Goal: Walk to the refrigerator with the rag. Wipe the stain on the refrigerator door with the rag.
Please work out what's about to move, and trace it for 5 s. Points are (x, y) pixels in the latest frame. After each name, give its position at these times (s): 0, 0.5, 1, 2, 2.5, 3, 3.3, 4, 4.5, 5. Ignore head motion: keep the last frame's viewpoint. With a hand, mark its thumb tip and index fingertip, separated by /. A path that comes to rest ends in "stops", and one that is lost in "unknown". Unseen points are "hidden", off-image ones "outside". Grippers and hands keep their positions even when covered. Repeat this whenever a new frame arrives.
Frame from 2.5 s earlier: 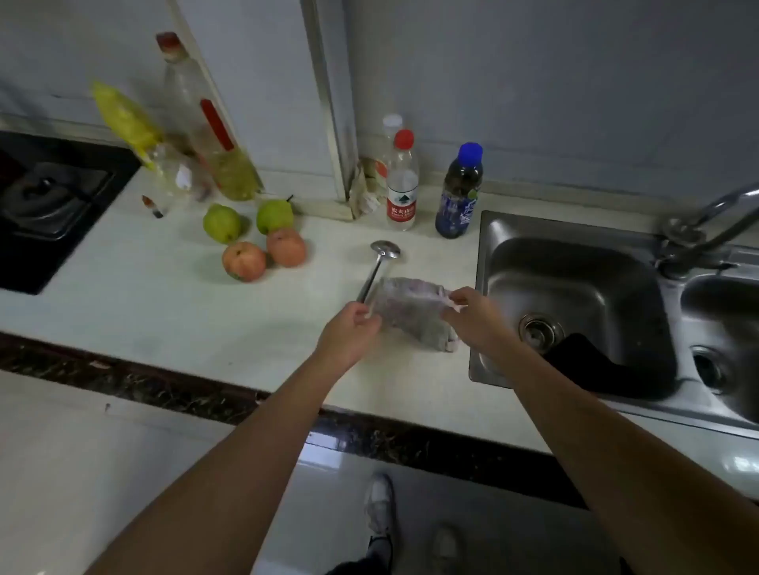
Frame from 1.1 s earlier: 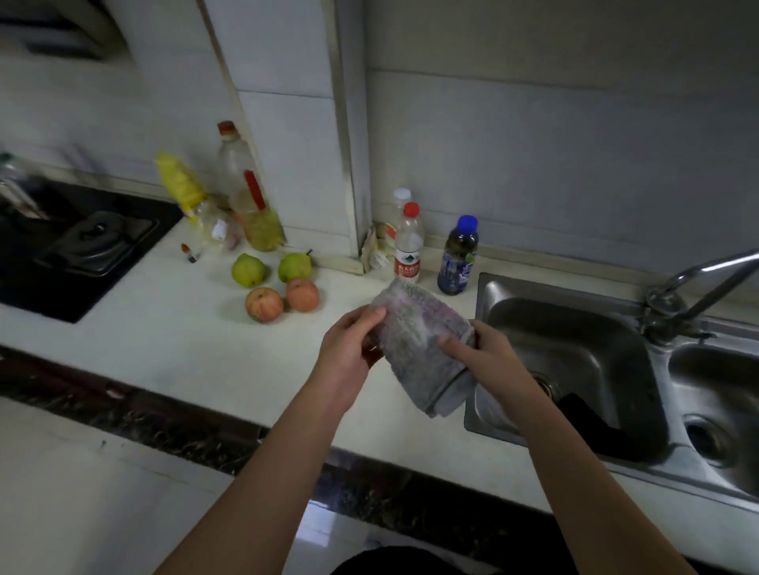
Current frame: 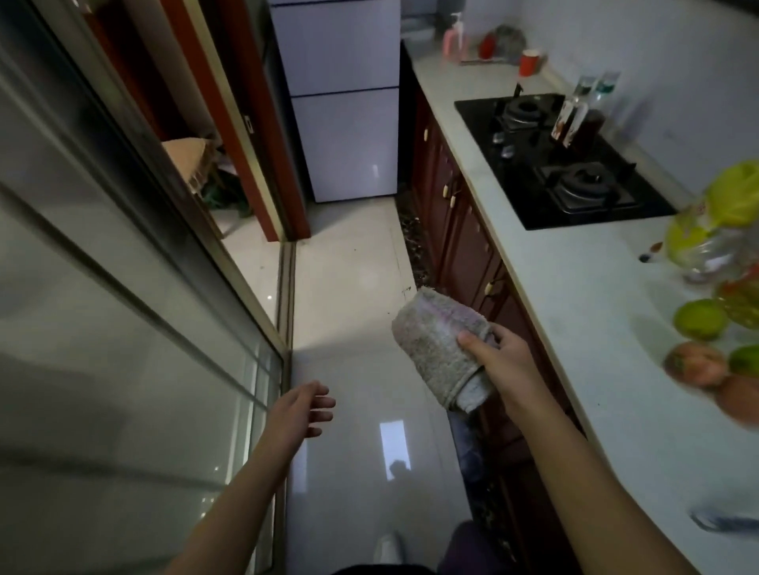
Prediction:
grey rag: (444, 349) (413, 270) (399, 166) (374, 74) (369, 46) outside outside outside stops
left hand: (318, 387)/(330, 395) (282, 375)/(291, 388) (305, 227)/(310, 237) (306, 139)/(309, 145) (325, 67)/(328, 66) outside outside outside outside outside
right hand: (456, 334)/(460, 330) (413, 255)/(417, 255) (401, 157)/(407, 158) (375, 67)/(378, 69) (372, 39)/(375, 41) outside outside outside outside outside

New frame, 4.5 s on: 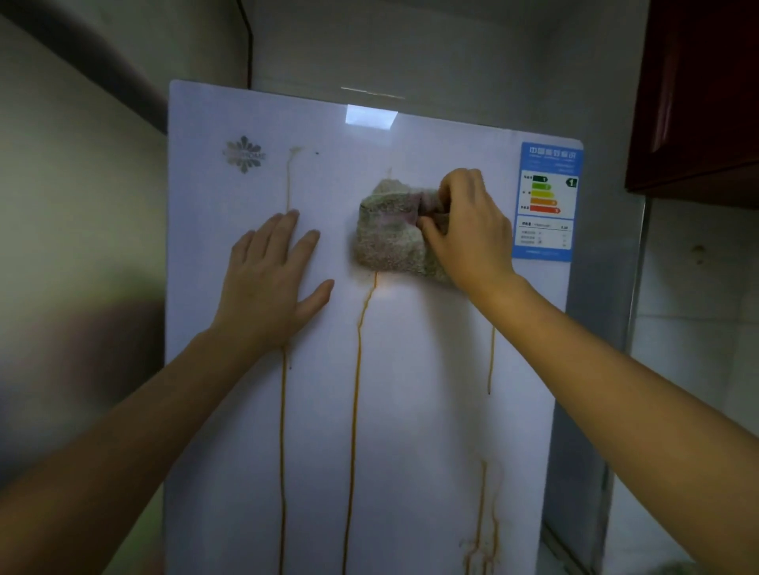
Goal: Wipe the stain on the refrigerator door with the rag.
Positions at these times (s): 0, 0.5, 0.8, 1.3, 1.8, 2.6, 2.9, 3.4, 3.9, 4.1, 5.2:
grey rag: (406, 231) (408, 229) (386, 188) (283, 155) (278, 159) (243, 144) (296, 172) (265, 179) (291, 194) (305, 249) (307, 149)
left hand: (325, 278)/(304, 234) (287, 276)/(267, 231) (275, 263)/(250, 215) (237, 266)/(219, 225) (237, 266)/(220, 225) (227, 272)/(207, 232) (235, 278)/(209, 231) (242, 284)/(225, 241) stops
right hand: (425, 217)/(442, 204) (398, 266)/(419, 217) (379, 217)/(394, 167) (278, 187)/(286, 137) (282, 173)/(283, 133) (236, 169)/(239, 130) (297, 200)/(302, 160) (263, 203)/(269, 166) (294, 218)/(301, 181) (307, 270)/(308, 236) (311, 172)/(323, 138)

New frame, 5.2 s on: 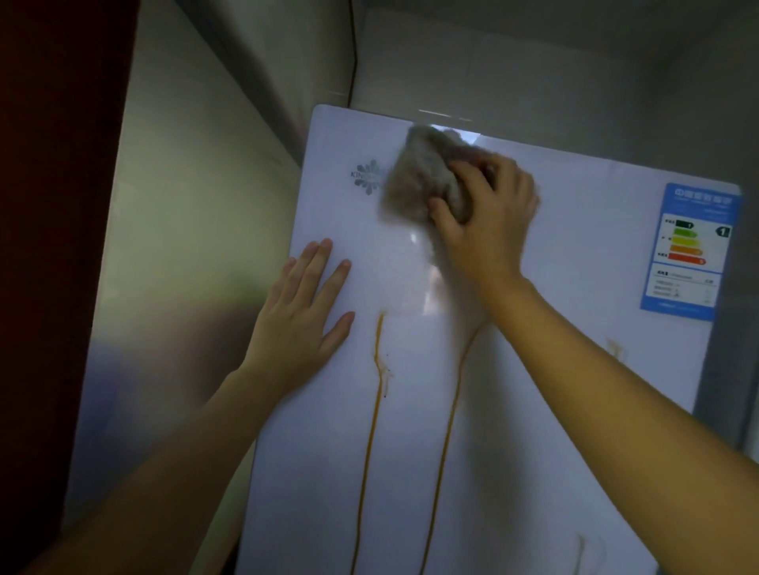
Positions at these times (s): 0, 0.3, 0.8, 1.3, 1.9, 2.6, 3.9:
grey rag: (435, 175) (345, 207) (394, 201) (495, 248) (522, 229) (596, 274) (612, 345)
left hand: (347, 305)/(338, 256) (347, 304)/(336, 258) (348, 306)/(338, 257) (414, 263)/(409, 217) (430, 265)/(426, 216) stops
right hand: (436, 199)/(453, 166) (348, 233)/(356, 198) (395, 229)/(405, 188) (500, 273)/(512, 234) (522, 253)/(540, 216) (595, 297)/(611, 262) (609, 375)/(629, 332)

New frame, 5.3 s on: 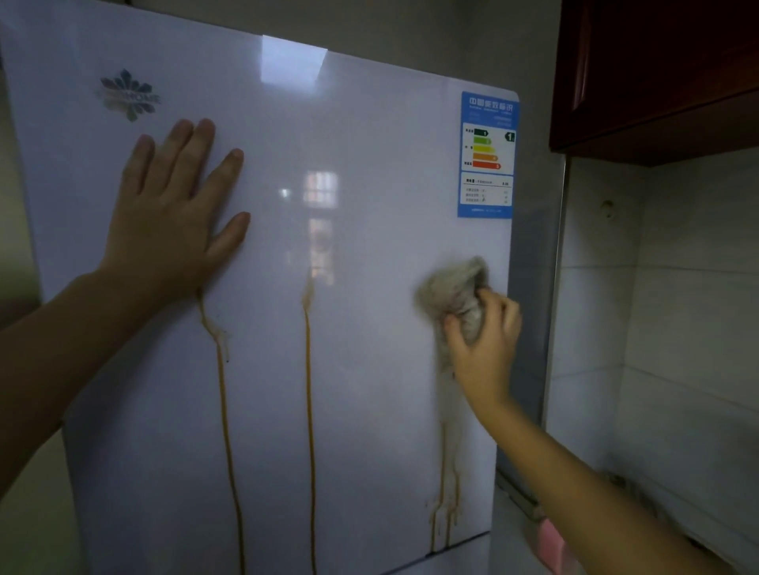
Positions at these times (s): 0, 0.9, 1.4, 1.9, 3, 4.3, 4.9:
grey rag: (455, 300) (408, 377) (369, 342) (311, 304) (213, 245) (195, 338) (190, 417)
left hand: (243, 212)/(225, 143) (240, 210)/(224, 143) (242, 211)/(224, 143) (184, 228)/(150, 173) (157, 346)/(128, 292) (132, 370)/(112, 315) (137, 424)/(102, 378)
right hand: (447, 318)/(470, 292) (414, 397)/(421, 357) (377, 357)/(381, 318) (325, 317)/(325, 277) (243, 270)/(233, 225) (221, 346)/(191, 323) (216, 415)/(194, 395)

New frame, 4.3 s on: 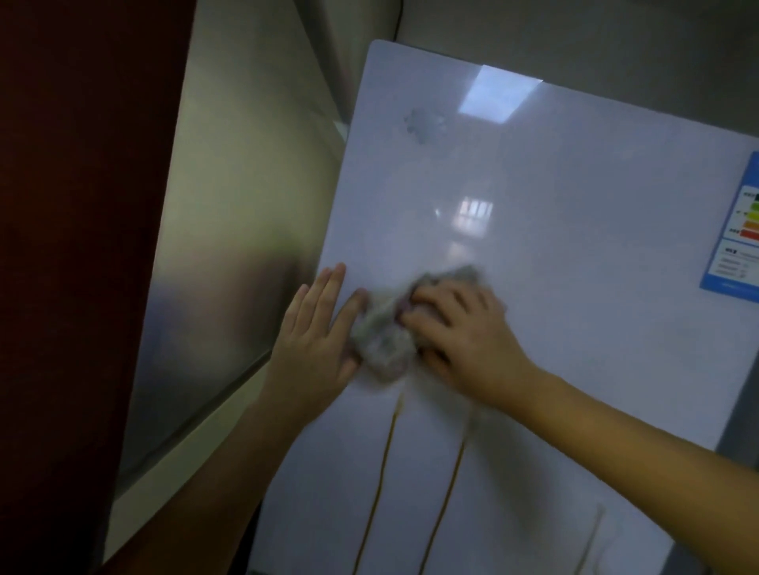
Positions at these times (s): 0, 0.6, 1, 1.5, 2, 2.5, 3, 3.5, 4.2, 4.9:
grey rag: (403, 326) (379, 390) (388, 414) (395, 430) (403, 416) (402, 410) (460, 353) (475, 297) (471, 321) (413, 315)
left hand: (351, 335)/(353, 287) (338, 378)/(329, 332) (341, 378)/(329, 333) (342, 381)/(329, 333) (345, 389)/(329, 341) stops
right hand: (420, 340)/(405, 313) (398, 397)/(386, 372) (406, 417)/(394, 394) (409, 442)/(412, 412) (412, 440)/(421, 408) (415, 424)/(418, 393) (474, 373)/(490, 339) (485, 321)/(503, 284) (488, 346)/(500, 312) (426, 345)/(438, 307)

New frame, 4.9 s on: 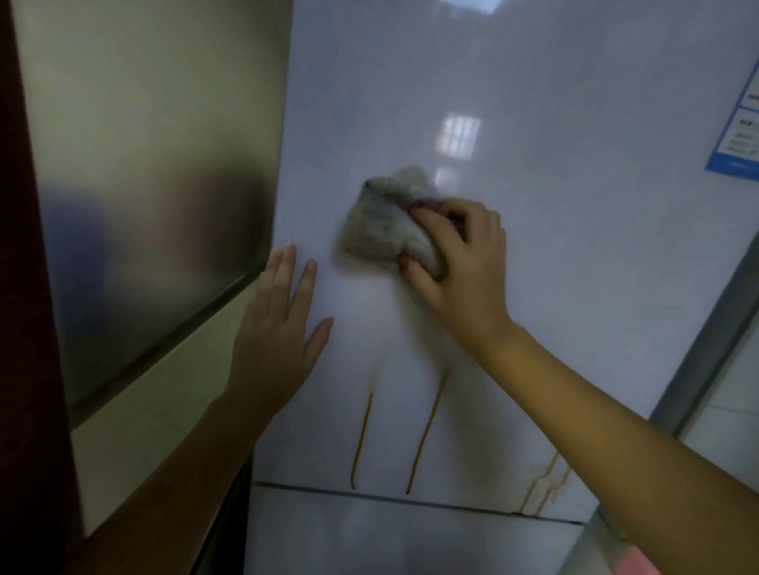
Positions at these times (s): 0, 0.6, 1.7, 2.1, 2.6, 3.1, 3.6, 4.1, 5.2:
grey rag: (393, 223) (382, 328) (422, 394) (399, 419) (404, 433) (418, 384) (445, 409) (498, 403) (554, 400)
left hand: (326, 312)/(304, 261) (326, 312)/(303, 260) (363, 362)/(361, 314) (362, 364)/(361, 316) (360, 362)/(359, 317) (362, 365)/(361, 317) (363, 367)/(359, 318) (363, 367)/(361, 318) (370, 372)/(362, 320)
right hand: (408, 255)/(420, 212) (401, 347)/(408, 313) (432, 422)/(443, 385) (406, 443)/(422, 411) (412, 452)/(428, 421) (423, 411)/(446, 381) (440, 422)/(468, 405) (490, 417)/(519, 403) (564, 415)/(585, 390)

